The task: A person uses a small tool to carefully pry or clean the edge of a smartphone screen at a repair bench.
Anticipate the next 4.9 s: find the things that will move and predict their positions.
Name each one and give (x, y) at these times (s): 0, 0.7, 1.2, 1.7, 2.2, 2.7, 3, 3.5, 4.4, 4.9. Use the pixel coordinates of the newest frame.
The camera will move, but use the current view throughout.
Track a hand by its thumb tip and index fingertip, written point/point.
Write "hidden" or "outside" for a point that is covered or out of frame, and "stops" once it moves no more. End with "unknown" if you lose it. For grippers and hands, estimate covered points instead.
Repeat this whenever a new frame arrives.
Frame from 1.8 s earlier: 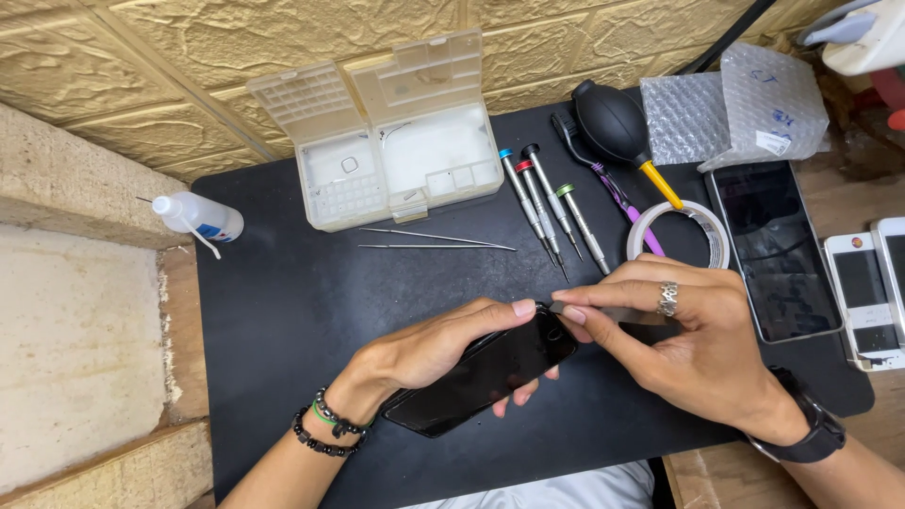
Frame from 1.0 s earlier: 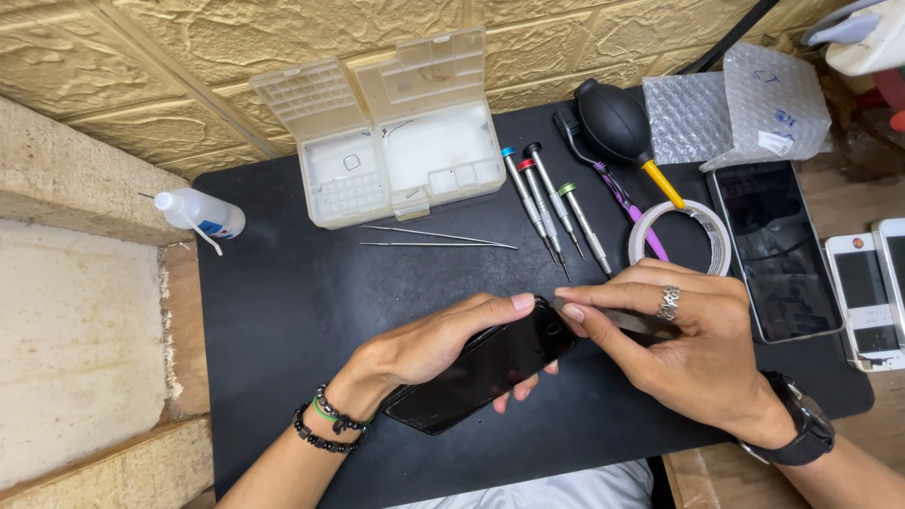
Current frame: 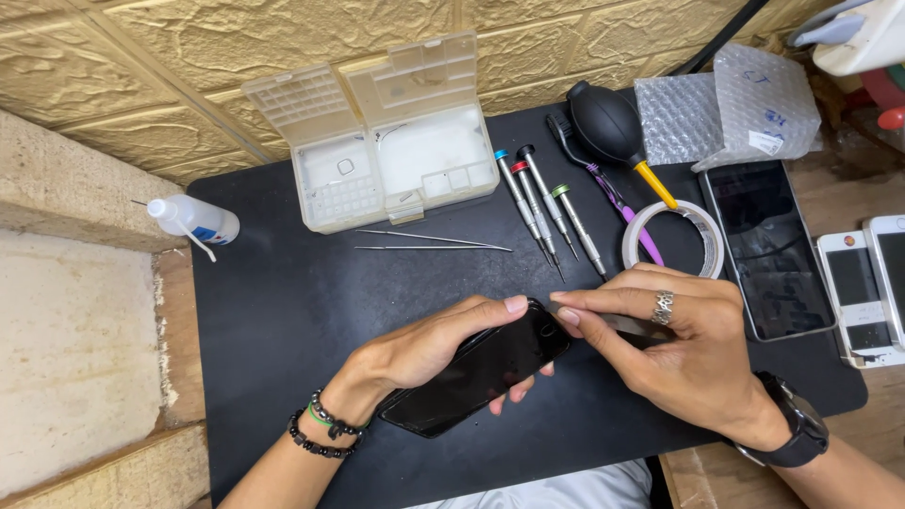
black smartphone: (477, 370) (482, 372) (490, 367) (484, 363) (485, 364) (486, 365) (488, 368) (487, 368) (468, 322) (468, 316)
thin flat metal pry tool: (617, 322) (616, 307) (621, 306) (610, 302) (611, 306) (612, 311) (618, 295) (607, 314) (596, 276) hidden
left hand: (527, 299)/(548, 378) (523, 300)/(553, 373) (523, 313)/(574, 341) (524, 308)/(578, 319) (522, 309)/(574, 331) (529, 311)/(571, 348) (539, 319)/(567, 368) (538, 320)/(566, 367) (516, 311)/(553, 293) (500, 259)/(561, 269)
right hand: (561, 309)/(558, 297) (565, 299)/(562, 290) (576, 298)/(566, 290) (569, 304)/(568, 288) (574, 307)/(563, 289) (572, 304)/(567, 291) (584, 302)/(563, 289) (575, 308)/(565, 300) (552, 271)/(542, 253) (548, 262)/(540, 258)

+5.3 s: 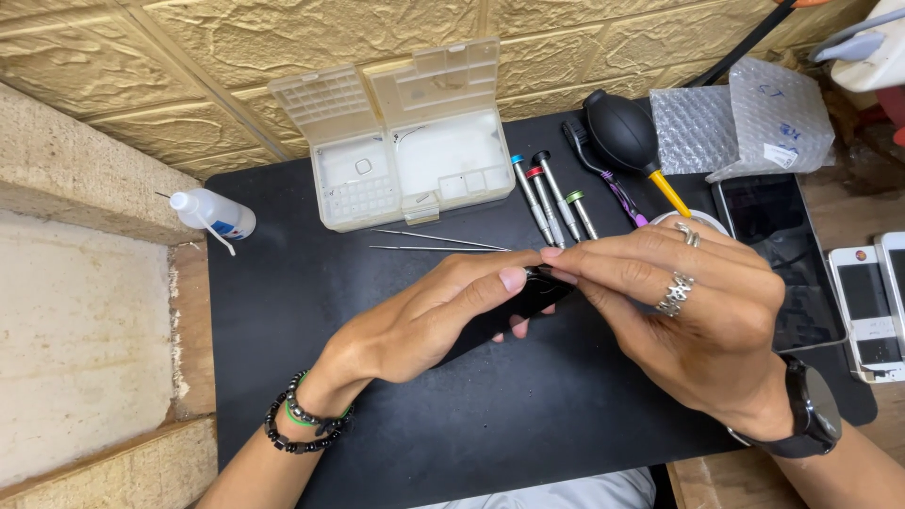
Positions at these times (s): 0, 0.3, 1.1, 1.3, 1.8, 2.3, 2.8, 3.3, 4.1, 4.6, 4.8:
black smartphone: (488, 320) (484, 314) (489, 315) (496, 317) (500, 324) (499, 326) (507, 327) (508, 327) (512, 336) (525, 327) (527, 327)
thin flat metal pry tool: hidden hidden hidden hidden (612, 275) (606, 283) (608, 288) (613, 286) (620, 298) (623, 293) (625, 291)
left hand: (520, 274)/(580, 272) (517, 264)/(576, 272) (525, 263)/(568, 300) (529, 267)/(559, 308) (536, 280)/(586, 293) (532, 279)/(581, 299) (540, 288)/(584, 306) (544, 287)/(575, 313) (547, 295)/(587, 317) (553, 289)/(557, 327) (559, 292)/(547, 328)
right hand: (568, 261)/(556, 261) (568, 263)/(557, 263) (568, 261)/(551, 264) (563, 275)/(555, 263) (576, 280)/(578, 261) (569, 293)/(574, 269) (573, 295)/(562, 281) (581, 290)/(572, 272) (585, 294)/(578, 284) (611, 279)/(563, 285) (588, 301)/(563, 280)

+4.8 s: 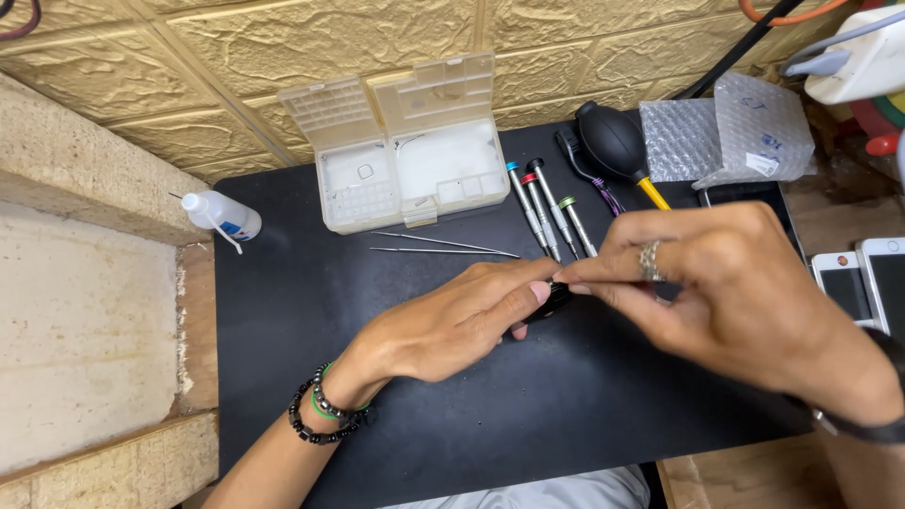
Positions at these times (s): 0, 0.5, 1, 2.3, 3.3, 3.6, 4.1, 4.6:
black smartphone: (520, 320) (510, 322) (497, 321) (486, 324) (490, 326) (490, 323) (485, 320) (480, 319)
thin flat metal pry tool: (611, 284) (604, 291) (602, 293) (595, 269) (602, 270) (599, 265) (588, 266) (580, 264)
left hand: (549, 285)/(539, 321) (546, 283)/(559, 317) (530, 279)/(555, 316) (516, 277)/(550, 310) (524, 280)/(549, 314) (524, 277)/(561, 300) (515, 271)/(548, 300) (509, 272)/(533, 306)
right hand: (577, 294)/(554, 274) (577, 282)/(565, 275) (567, 284)/(559, 270) (566, 272)/(559, 257) (564, 278)/(564, 263) (562, 275)/(562, 264) (550, 266)/(552, 257) (543, 260)/(545, 250)

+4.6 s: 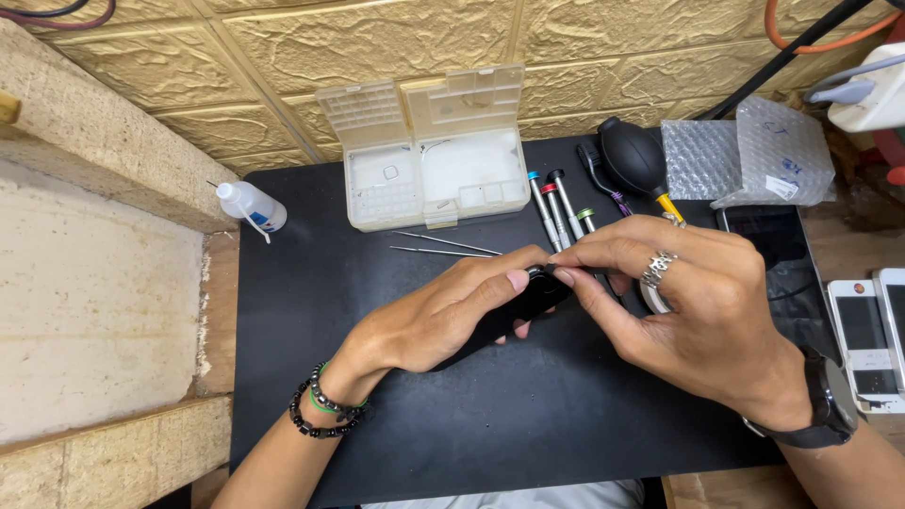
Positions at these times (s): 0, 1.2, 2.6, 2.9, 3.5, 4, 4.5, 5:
black smartphone: (496, 320) (511, 328) (515, 329) (509, 328) (511, 327) (512, 332) (509, 325) (509, 324)
thin flat metal pry tool: (597, 271) (611, 287) (615, 283) (613, 281) (605, 297) (625, 275) (627, 299) (625, 291)
left hand: (528, 274)/(548, 310) (543, 289)/(551, 320) (547, 292)/(548, 324) (543, 289)/(554, 319) (542, 286)/(554, 319) (551, 293)/(554, 330) (544, 288)/(575, 312) (548, 283)/(566, 321)
right hand: (561, 265)/(564, 256) (573, 290)/(567, 283) (573, 294)/(565, 278) (569, 286)/(559, 276) (576, 286)/(567, 281) (581, 294)/(566, 287) (581, 293)/(578, 285) (584, 296)/(564, 277)

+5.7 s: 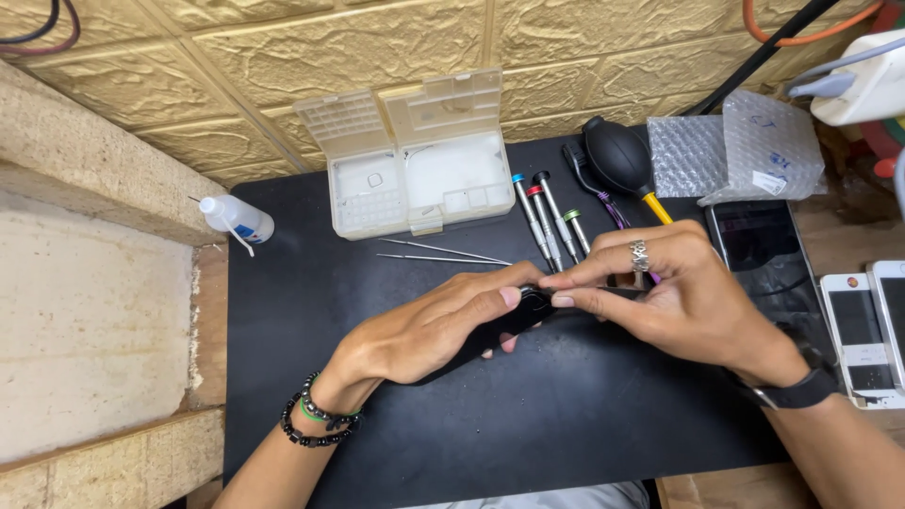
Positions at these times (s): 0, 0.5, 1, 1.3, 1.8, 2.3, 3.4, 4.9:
left hand: (520, 287)/(542, 323) (530, 309)/(542, 342) (520, 304)/(553, 331) (526, 309)/(553, 342) (518, 301)/(561, 323) (515, 297)/(544, 332) (506, 294)/(550, 315) (510, 297)/(552, 316)
right hand: (558, 303)/(540, 282) (570, 319)/(554, 304) (567, 314)/(547, 294) (564, 317)/(549, 303) (558, 305)/(544, 298) (561, 303)/(543, 289) (555, 302)/(558, 295) (563, 301)/(540, 287)

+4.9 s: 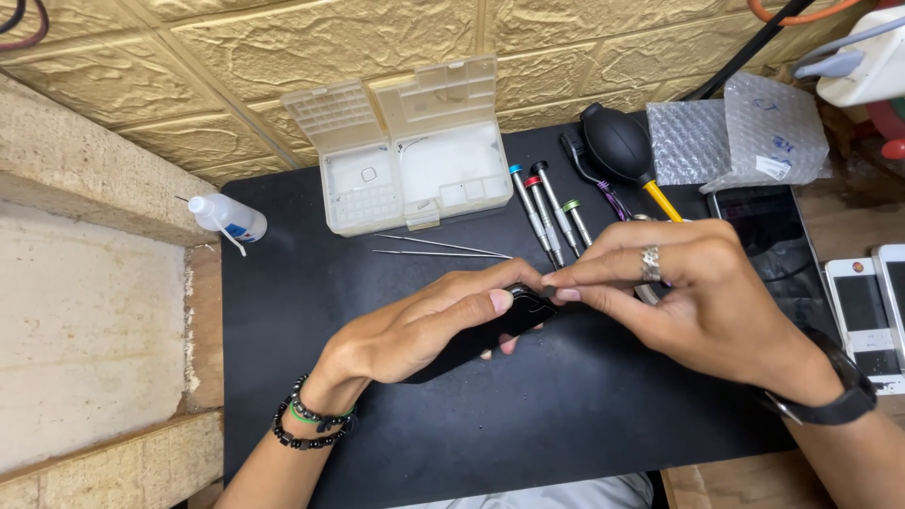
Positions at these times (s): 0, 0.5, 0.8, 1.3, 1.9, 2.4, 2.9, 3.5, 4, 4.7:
black smartphone: (477, 336) (481, 330) (479, 329) (469, 327) (467, 333) (463, 331) (458, 330) (460, 333) (471, 335) (477, 337)
thin flat metal pry tool: (605, 286) (628, 284) (617, 289) (596, 304) (587, 319) hidden hidden hidden (580, 292) (584, 275)
left hand: (513, 293)/(556, 311) (503, 286)/(557, 305) (500, 285)/(554, 296) (507, 298)/(554, 296) (497, 287)/(553, 309) (493, 282)/(549, 305) (484, 276)/(546, 295) (485, 276)/(550, 299) (497, 291)/(547, 301) (516, 292)/(544, 317)
right hand: (567, 295)/(543, 281) (572, 282)/(573, 261) (567, 282)/(567, 278) (548, 304)/(556, 288) (543, 302)/(550, 293) (548, 306)/(540, 303) (542, 293)/(543, 295) (544, 293)/(545, 294) (549, 278)/(544, 274) (565, 270)/(561, 266)

